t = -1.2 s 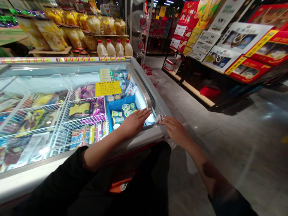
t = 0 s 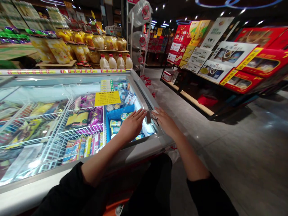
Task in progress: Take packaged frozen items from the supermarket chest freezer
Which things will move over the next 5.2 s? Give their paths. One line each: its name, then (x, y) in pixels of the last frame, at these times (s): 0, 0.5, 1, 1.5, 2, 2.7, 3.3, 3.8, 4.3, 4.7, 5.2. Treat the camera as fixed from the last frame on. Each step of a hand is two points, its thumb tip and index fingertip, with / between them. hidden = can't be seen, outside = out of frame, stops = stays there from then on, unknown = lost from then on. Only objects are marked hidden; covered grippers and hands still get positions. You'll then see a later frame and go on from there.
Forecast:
crumpled white wiping cloth: (155, 114) (155, 113) (154, 109) (146, 98) (144, 93) (142, 89) (137, 84) (136, 82) (132, 73) (132, 73) (140, 86)
left hand: (140, 123)/(147, 113) (145, 107)/(148, 99) (143, 109)/(146, 102) (138, 109)/(143, 100) (136, 108)/(141, 99) (130, 104)/(134, 95) (126, 104)/(130, 94) (126, 95)/(130, 89) (126, 89)/(129, 84) stops
right hand: (159, 118)/(151, 112) (155, 115)/(152, 112) (154, 112)/(152, 104) (149, 100)/(143, 97) (145, 94)/(142, 92) (143, 91)/(140, 90) (140, 84)/(137, 85) (138, 82)/(135, 82) (134, 76)/(132, 76) (133, 75)/(131, 74) (140, 85)/(137, 84)

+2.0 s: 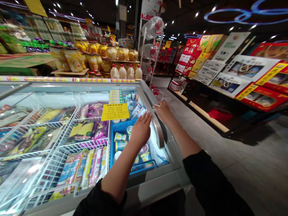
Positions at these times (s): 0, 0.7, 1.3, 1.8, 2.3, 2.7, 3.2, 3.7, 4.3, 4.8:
crumpled white wiping cloth: (155, 107) (152, 102) (148, 97) (146, 94) (142, 84) (142, 83) (150, 98) (163, 118) (160, 158) (140, 170)
left hand: (147, 125)/(153, 115) (140, 121)/(146, 110) (135, 119)/(140, 109) (136, 108)/(140, 101) (135, 101)/(138, 95) (135, 101)/(138, 95) (136, 101)/(138, 94) (131, 132)/(138, 121) (111, 180)/(120, 158) (96, 188)/(105, 165)
right hand: (156, 109)/(153, 106) (155, 105)/(150, 103) (150, 97)/(147, 97) (149, 94)/(145, 93) (144, 87)/(142, 87) (143, 86)/(141, 85) (151, 97)/(147, 96) (163, 122)/(158, 116) (159, 163)/(157, 153) (144, 172)/(143, 166)

